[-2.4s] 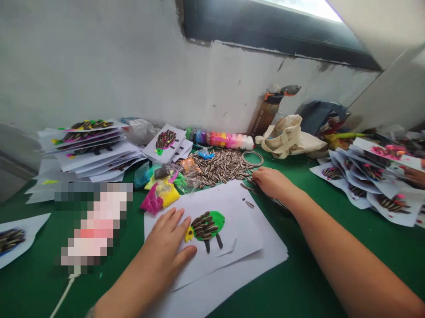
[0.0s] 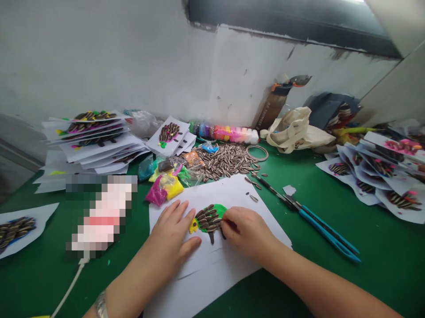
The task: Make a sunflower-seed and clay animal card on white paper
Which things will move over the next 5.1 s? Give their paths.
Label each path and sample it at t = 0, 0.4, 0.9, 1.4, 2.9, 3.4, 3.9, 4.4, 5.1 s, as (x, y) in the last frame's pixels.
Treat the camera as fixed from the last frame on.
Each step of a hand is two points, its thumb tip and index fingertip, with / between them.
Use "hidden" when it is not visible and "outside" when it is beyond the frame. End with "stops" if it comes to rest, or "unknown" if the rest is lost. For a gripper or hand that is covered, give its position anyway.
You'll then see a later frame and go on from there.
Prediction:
right hand: (226, 221)/(229, 231) (225, 219)/(227, 228) (230, 214)/(227, 221) (249, 173)/(245, 178) (220, 203)/(215, 208) (221, 204)/(215, 207) (223, 203)/(219, 209) (236, 172)/(235, 175) (235, 188)/(231, 191)

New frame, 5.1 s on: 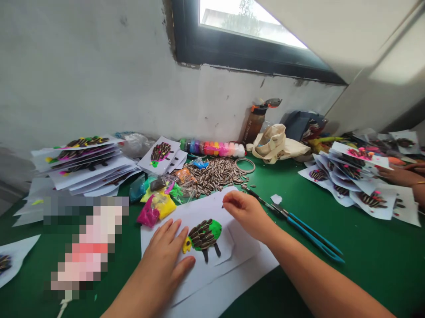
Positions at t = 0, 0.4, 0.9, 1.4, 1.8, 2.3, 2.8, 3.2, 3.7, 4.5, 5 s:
striped sunflower seed: (223, 207) (213, 224) (211, 226) (214, 224) (212, 224) (210, 226) (210, 226) hidden hidden hidden hidden
right hand: (226, 203)/(223, 206) (217, 221)/(216, 224) (213, 224)/(213, 228) (218, 223)/(217, 227) (217, 222)/(215, 227) (236, 188)/(231, 191) (233, 183)/(229, 185) (224, 227)/(217, 231) (218, 227)/(213, 231) (221, 226)/(220, 231) (219, 228)/(218, 234)

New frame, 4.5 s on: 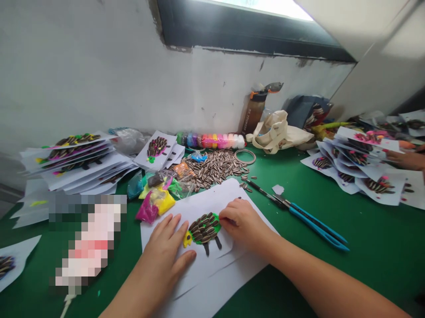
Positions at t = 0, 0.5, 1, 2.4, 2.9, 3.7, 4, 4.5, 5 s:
right hand: (221, 219)/(220, 224) (219, 221)/(218, 227) (224, 175)/(222, 179) (225, 224)/(217, 228) (222, 224)/(218, 232) (223, 223)/(222, 231) stops

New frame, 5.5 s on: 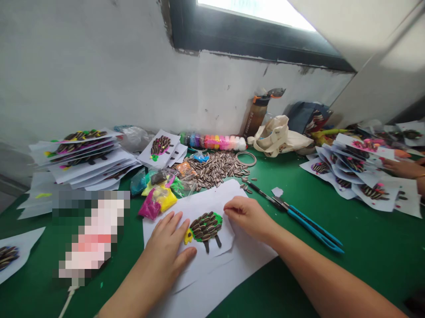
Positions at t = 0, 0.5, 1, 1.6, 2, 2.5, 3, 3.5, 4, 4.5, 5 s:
striped sunflower seed: hidden hidden hidden hidden hidden hidden hidden hidden (227, 209) (223, 215) (220, 216)
right hand: (228, 210)/(225, 216) (220, 184)/(216, 188) (228, 212)/(222, 215) (223, 214)/(219, 217) (220, 215)/(216, 219) (221, 213)/(221, 218) (229, 185)/(224, 188) (224, 178)/(221, 180) (233, 208)/(229, 209) (229, 216)/(222, 217) (226, 216)/(222, 221)

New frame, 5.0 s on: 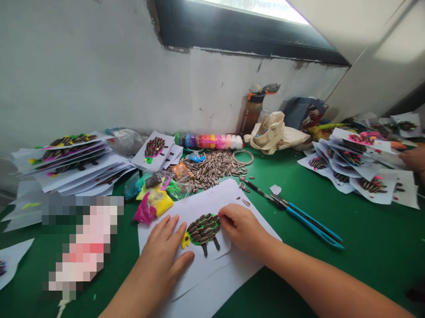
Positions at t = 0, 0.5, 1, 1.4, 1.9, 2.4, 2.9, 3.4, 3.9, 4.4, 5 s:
white paper card with clay and seed hedgehog: (201, 234) (201, 234) (201, 234) (201, 234) (201, 234) (201, 234) (204, 233) (207, 242) stops
small bag of dark brown clay: (152, 181) (152, 181) (152, 181) (152, 181) (152, 181) (152, 181) (152, 181) (152, 181) (152, 181) (151, 181) (153, 207)
left hand: (186, 248)/(187, 225) (186, 248)/(186, 224) (187, 248)/(186, 225) (188, 249)/(186, 225) (187, 251)/(185, 224) (190, 262)/(187, 228) (197, 254)/(189, 227) (182, 239)/(180, 220) (174, 187)/(179, 181) (161, 181)/(153, 174) (149, 180)/(148, 177)
right hand: (224, 218)/(220, 223) (226, 217)/(223, 222) (223, 220)/(223, 227) (225, 218)/(216, 220) (226, 214)/(218, 218) (226, 212)/(222, 215) (230, 211)/(228, 219) (229, 212)/(224, 216) (228, 211)/(223, 215) (230, 216)/(226, 223) (230, 217)/(225, 224)

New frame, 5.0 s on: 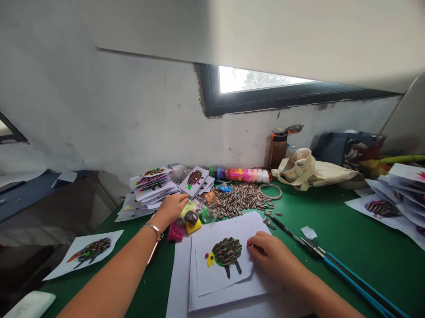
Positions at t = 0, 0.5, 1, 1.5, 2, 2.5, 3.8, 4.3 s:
plastic bag of teal-green clay: hidden hidden (208, 212) (217, 241) (218, 249) (216, 249) (218, 240) (215, 245)
left hand: (190, 201)/(190, 198) (194, 195)/(192, 191) (207, 205)/(203, 201) (221, 235)/(222, 234) (222, 237)/(222, 243) (218, 233)/(218, 244) (215, 233)/(215, 225) (214, 231)/(217, 229)
right hand: (252, 248)/(247, 254) (251, 247)/(246, 253) (242, 234)/(240, 238) (223, 231)/(229, 243) (222, 241)/(227, 246) (226, 236)/(235, 250) (232, 231)/(234, 241) (221, 250)/(226, 252)

